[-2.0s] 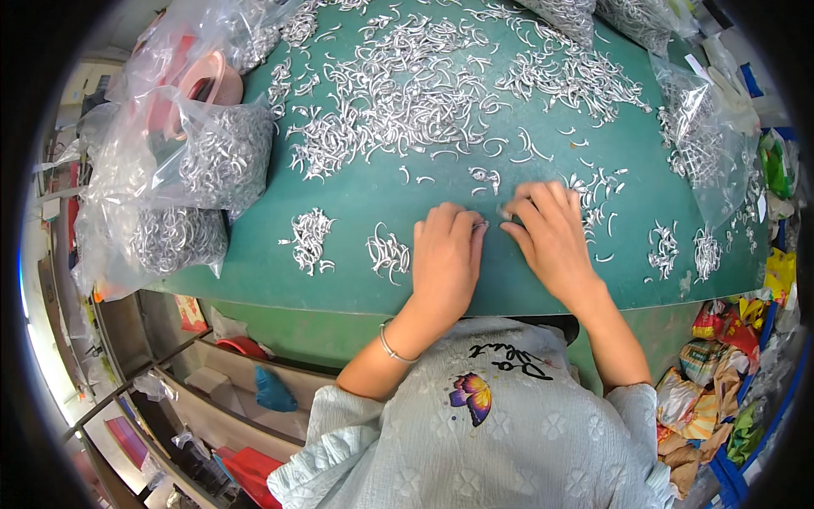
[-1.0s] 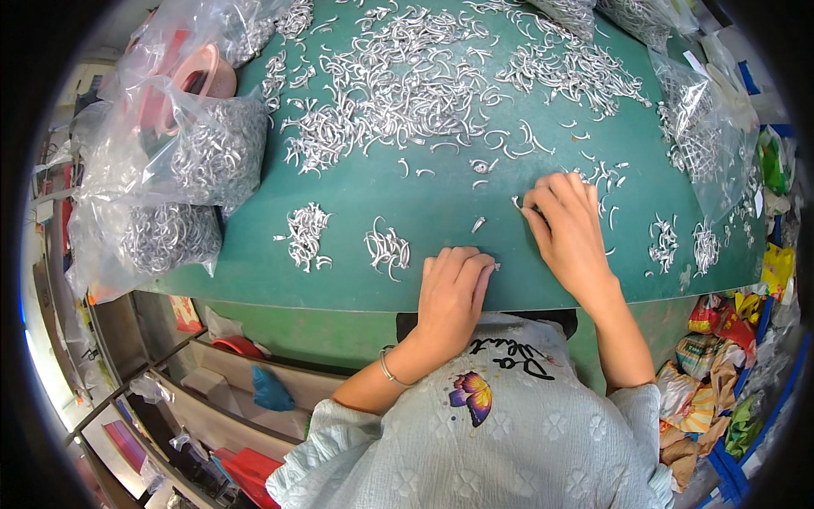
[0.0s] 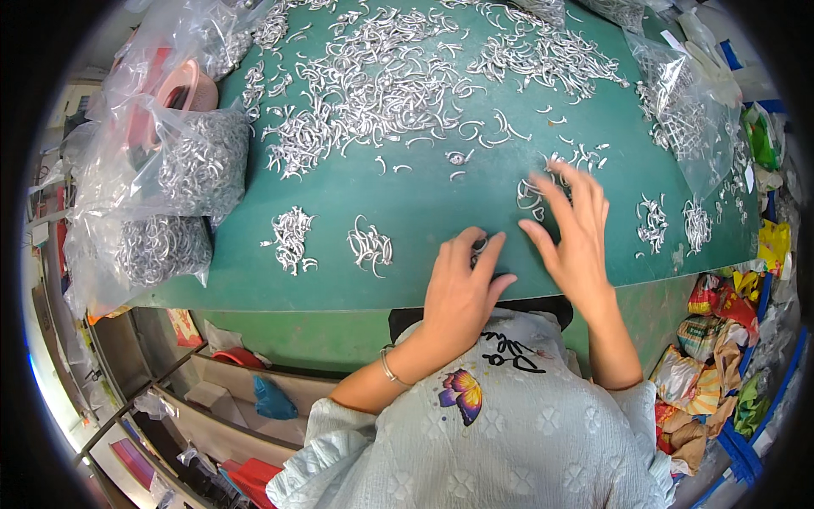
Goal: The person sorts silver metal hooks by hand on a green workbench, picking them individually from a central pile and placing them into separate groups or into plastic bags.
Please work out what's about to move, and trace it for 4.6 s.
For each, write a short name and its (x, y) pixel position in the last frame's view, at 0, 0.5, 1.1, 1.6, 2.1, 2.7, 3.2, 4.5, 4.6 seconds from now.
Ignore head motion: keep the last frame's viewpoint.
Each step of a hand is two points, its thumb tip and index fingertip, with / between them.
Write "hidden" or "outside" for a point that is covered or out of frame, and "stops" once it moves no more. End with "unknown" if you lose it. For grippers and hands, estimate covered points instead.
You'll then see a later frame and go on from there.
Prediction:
small bunch of silver hooks: (557, 181) (590, 179) (598, 185) (582, 171) hidden hidden (599, 158) stops
left hand: (496, 269)/(499, 244) (493, 267)/(504, 249) (465, 233)/(476, 215) (513, 257)/(534, 234) (515, 258)/(528, 238) (507, 258)/(516, 243) (497, 264)/(508, 242) (493, 271)/(508, 258) (494, 269)/(509, 258)
right hand: (530, 218)/(538, 184) (605, 182)/(607, 169) (529, 212)/(528, 194) (576, 197)/(580, 177) (577, 168)/(580, 153) (570, 163)/(572, 157) (567, 234)/(572, 218) (586, 190)/(591, 188) (590, 189)/(595, 186)

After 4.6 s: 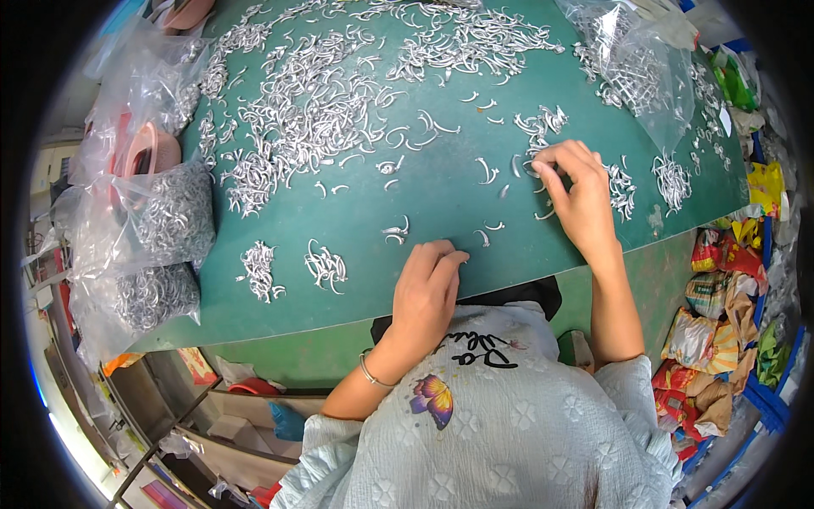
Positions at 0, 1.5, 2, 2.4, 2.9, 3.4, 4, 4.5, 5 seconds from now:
left hand: (452, 267)/(463, 253) (476, 310)/(496, 291) (476, 304)/(495, 285) (472, 302)/(492, 284) (471, 296)/(488, 281) (451, 295)/(464, 285) (398, 279)/(391, 244) (421, 282)/(417, 258) (515, 245)/(527, 216)
right hand: (538, 166)/(542, 162) (494, 252)/(492, 225) (489, 271)/(486, 236) (476, 278)/(476, 236) (476, 275)/(467, 255) (401, 278)/(383, 260) (442, 254)/(425, 229) (473, 256)/(470, 245) (582, 203)/(592, 190)

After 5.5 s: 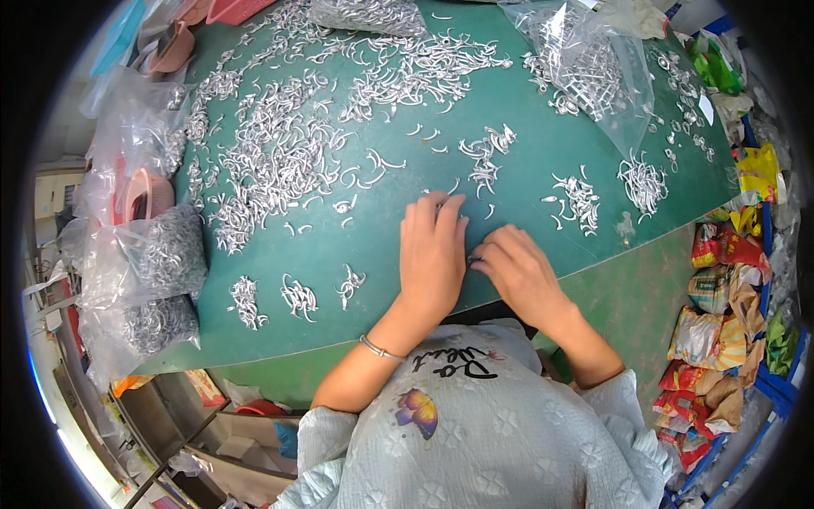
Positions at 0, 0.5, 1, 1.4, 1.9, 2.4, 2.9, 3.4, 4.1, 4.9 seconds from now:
small bunch of silver hooks: (486, 155) (486, 155) (454, 213) (442, 234) (442, 234) (442, 234) (442, 234) (442, 234) (442, 234) (456, 198)
short thick silver hook: hidden hidden hidden hidden (464, 186) (464, 186) (464, 186) (502, 240) hidden hidden
left hand: (466, 227)/(464, 201) (463, 280)/(469, 263) (431, 300)/(440, 277) (428, 301)/(441, 279) (431, 299)/(444, 281) (430, 303)/(437, 285) (417, 304)/(430, 287) (424, 307)/(436, 289) (446, 301)/(444, 274) (440, 296)/(437, 284)
right hand: (482, 264)/(482, 252) (513, 196)/(519, 182) (462, 190)/(446, 177) (502, 204)/(492, 178) (473, 185)/(472, 171) (468, 168)/(468, 160) (502, 212)/(509, 192) (509, 246)/(513, 238) (543, 205)/(542, 200) (470, 207)/(462, 184)

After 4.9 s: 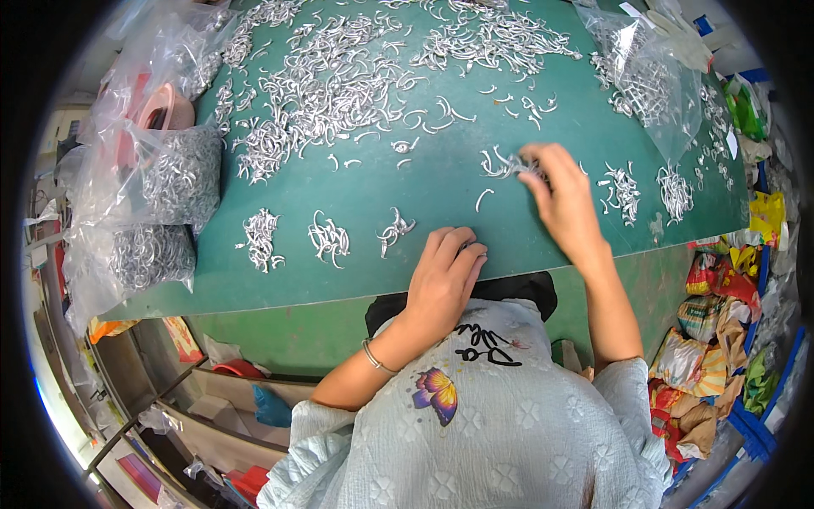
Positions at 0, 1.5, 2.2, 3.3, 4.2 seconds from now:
small bunch of silver hooks: (515, 164) (548, 160) stops
left hand: (478, 262)/(481, 248) (469, 254)/(471, 239) (472, 253)/(477, 223) (475, 267)/(482, 230) (423, 260)/(420, 231)
right hand: (524, 177)/(522, 153) (521, 200)/(525, 190) (553, 216)/(557, 208) (511, 206)/(506, 184) (451, 239)/(446, 228)

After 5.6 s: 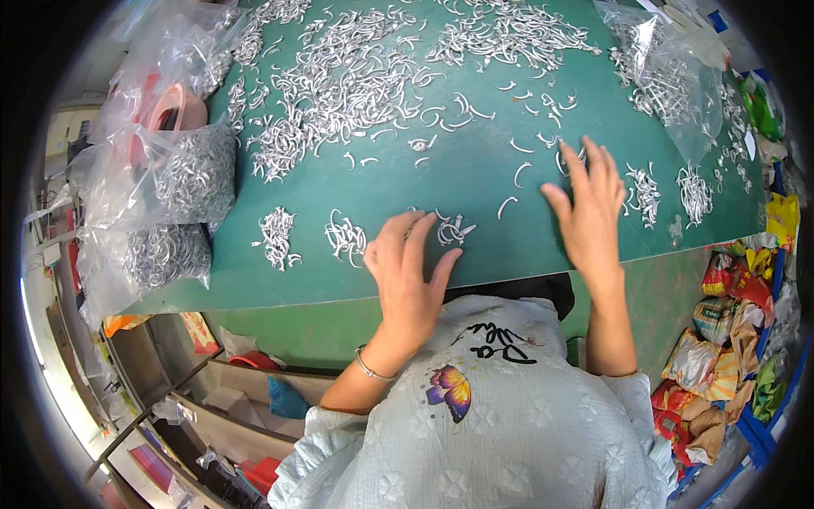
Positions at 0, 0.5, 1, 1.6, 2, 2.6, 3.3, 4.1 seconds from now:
small bunch of silver hooks: (568, 158) (540, 164) (540, 164) (530, 166) (515, 176) (511, 203) stops
left hand: (449, 253)/(432, 216) (455, 248)/(457, 222) (447, 249)/(441, 220) (437, 233)/(430, 207) (494, 226)/(492, 181) (486, 221)/(494, 192) (506, 246)/(511, 230) (502, 261)/(509, 242)
right hand: (548, 184)/(565, 147) (488, 231)/(489, 217) (542, 210)/(546, 208) (529, 197)/(539, 161) (561, 197)/(566, 175) (530, 196)/(536, 187) (551, 211)/(558, 200) (533, 195)/(539, 185)

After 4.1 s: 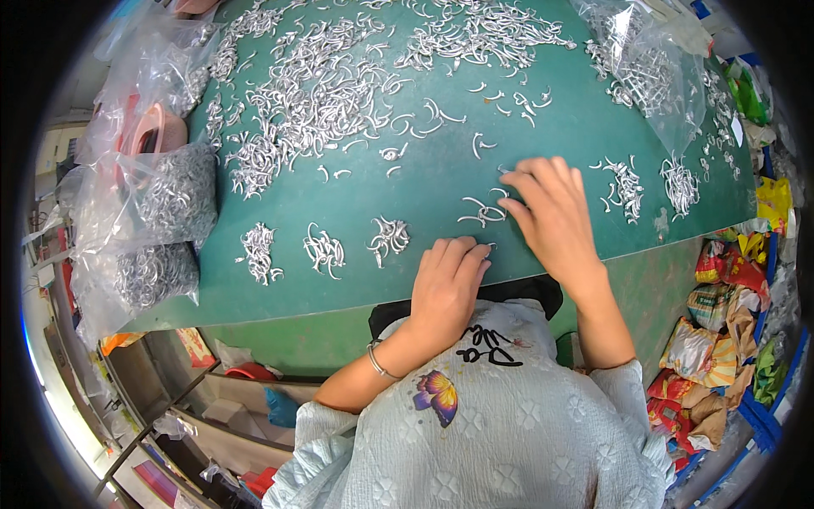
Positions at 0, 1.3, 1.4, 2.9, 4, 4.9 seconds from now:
small bunch of silver hooks: (483, 211) (483, 211) (483, 211) (528, 206) (541, 210) (541, 210)
left hand: (482, 266)/(486, 246) (496, 269)/(496, 230) (493, 268)/(494, 233) (495, 229)/(508, 189) (508, 224)/(509, 211) (514, 206)/(521, 198)
right hand: (509, 197)/(514, 187) (517, 245)/(508, 236) (522, 236)/(514, 225) (598, 190)/(603, 177) (560, 205)/(562, 192) (561, 206)/(560, 189)

